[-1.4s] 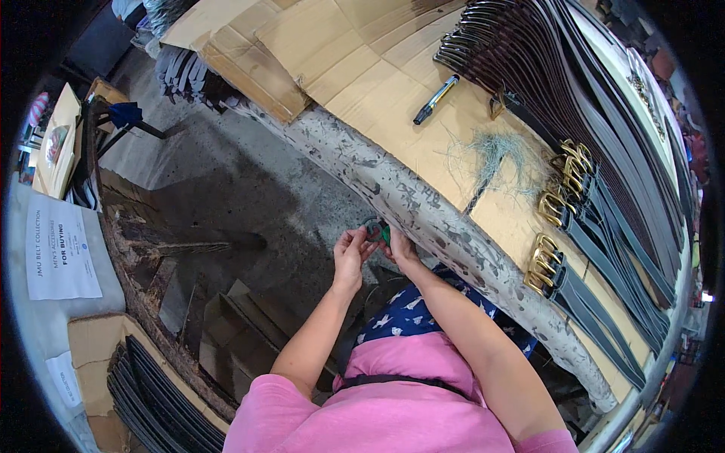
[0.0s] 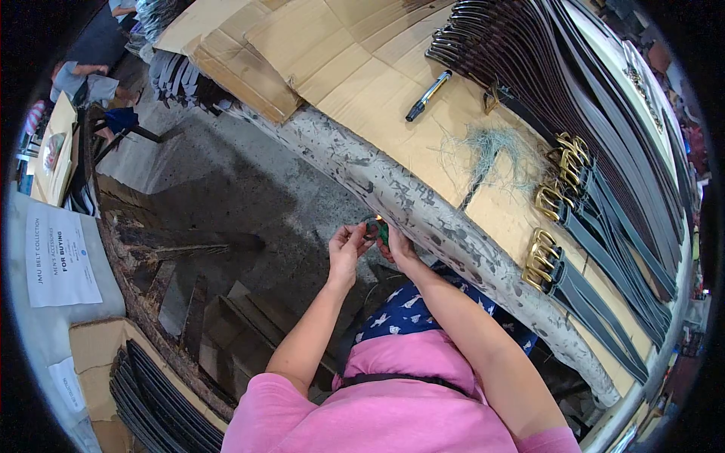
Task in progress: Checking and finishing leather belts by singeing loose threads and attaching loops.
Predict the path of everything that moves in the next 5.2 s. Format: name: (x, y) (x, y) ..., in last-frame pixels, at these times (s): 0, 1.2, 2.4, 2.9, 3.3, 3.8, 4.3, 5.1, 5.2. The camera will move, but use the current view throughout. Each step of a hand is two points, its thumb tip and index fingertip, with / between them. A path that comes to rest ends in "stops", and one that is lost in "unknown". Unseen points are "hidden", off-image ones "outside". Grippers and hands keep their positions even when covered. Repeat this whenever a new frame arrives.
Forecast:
green lighter: (383, 231) (394, 240) (434, 146) (382, 113) stops
right hand: (384, 220)/(386, 224) (401, 219)/(387, 243) (433, 149)/(446, 132) (366, 142)/(370, 135) (393, 261)/(405, 257) (449, 309)/(444, 302) (439, 303)/(440, 295) (439, 305)/(442, 297) unknown

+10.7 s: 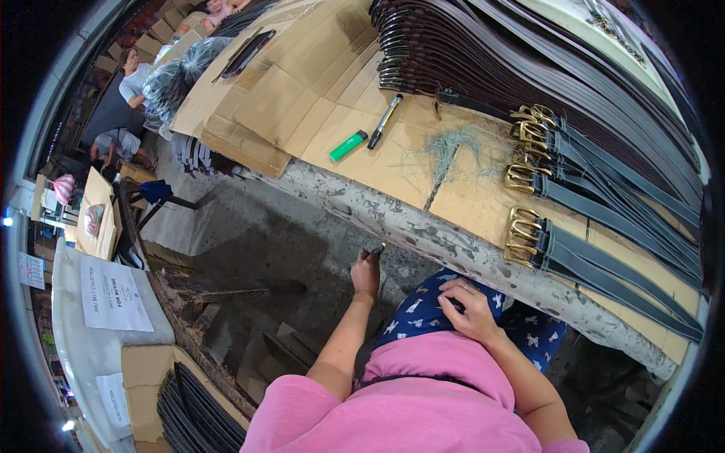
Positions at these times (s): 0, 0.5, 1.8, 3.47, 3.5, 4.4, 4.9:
dark green incense coil: (377, 250) (374, 249) (286, 261) (635, 248) (633, 246) (559, 171) (550, 176)
left hand: (375, 258)/(376, 258) (373, 258)/(371, 258) (287, 266)/(287, 265) (511, 193)/(520, 175) (512, 192)/(520, 175) (525, 165)/(529, 161) (525, 166)/(521, 165)
right hand: (442, 303)/(445, 299) (442, 303)/(445, 299) (400, 316)/(403, 308) (636, 257)/(630, 252) (636, 256)/(631, 251) (566, 173)/(559, 183) (556, 180)/(559, 188)

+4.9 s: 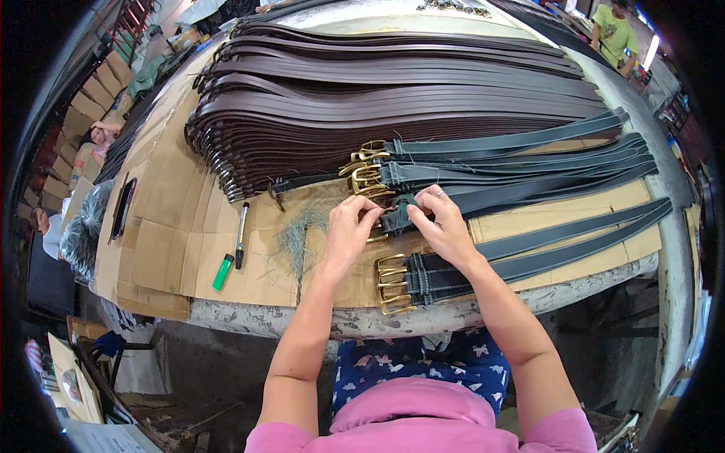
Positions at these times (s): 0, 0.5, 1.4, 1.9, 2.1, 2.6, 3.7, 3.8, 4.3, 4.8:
dark green incense coil: (404, 207) (397, 211) (420, 201) (414, 206) (411, 205) (411, 206) (423, 217) (424, 220) (421, 221) (416, 224)
left hand: (378, 210)/(375, 210) (379, 210)/(377, 211) (393, 236)/(389, 223) (391, 222)/(387, 221) (391, 221)/(387, 222) (389, 219)/(385, 221) (397, 243)/(387, 236) (399, 245)/(389, 237) (395, 242)/(391, 238) (393, 233)/(387, 234)
right hand: (411, 208)/(421, 212) (404, 214)/(416, 217) (429, 200)/(434, 208) (421, 208)/(432, 213) (418, 211)/(431, 214) (417, 212)/(428, 214) (431, 218)/(438, 221) (433, 220)/(439, 226) (429, 224)/(435, 226) (424, 228)/(435, 229)

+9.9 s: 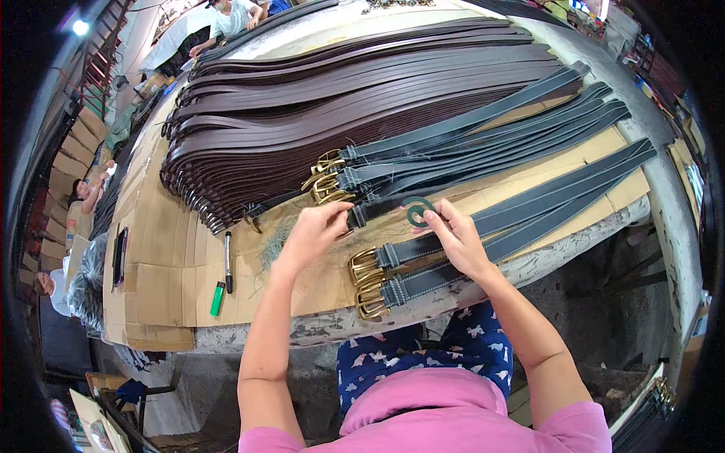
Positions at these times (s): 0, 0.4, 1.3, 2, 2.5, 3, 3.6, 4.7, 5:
dark green incense coil: (418, 212) (419, 210) (585, 144) (613, 153) (630, 160) (595, 251) (591, 229) (425, 151) (376, 167)
dark teal belt with gold buckle: (470, 176) (473, 175) (464, 179) (564, 188) (522, 238) (515, 243) stops
dark teal belt with gold buckle: hidden hidden hidden hidden hidden hidden (480, 156) (465, 153) (470, 154)
left hand: (347, 217)/(353, 207) (353, 207)/(352, 207) (170, 286)/(162, 266) (270, 282)/(273, 276) (379, 287)/(376, 278) (361, 263)/(355, 258) (351, 202)/(337, 189) (343, 214)/(339, 208) (340, 189)/(337, 184)
right hand: (428, 214)/(426, 219) (429, 213)/(427, 217) (588, 155)/(582, 142) unknown

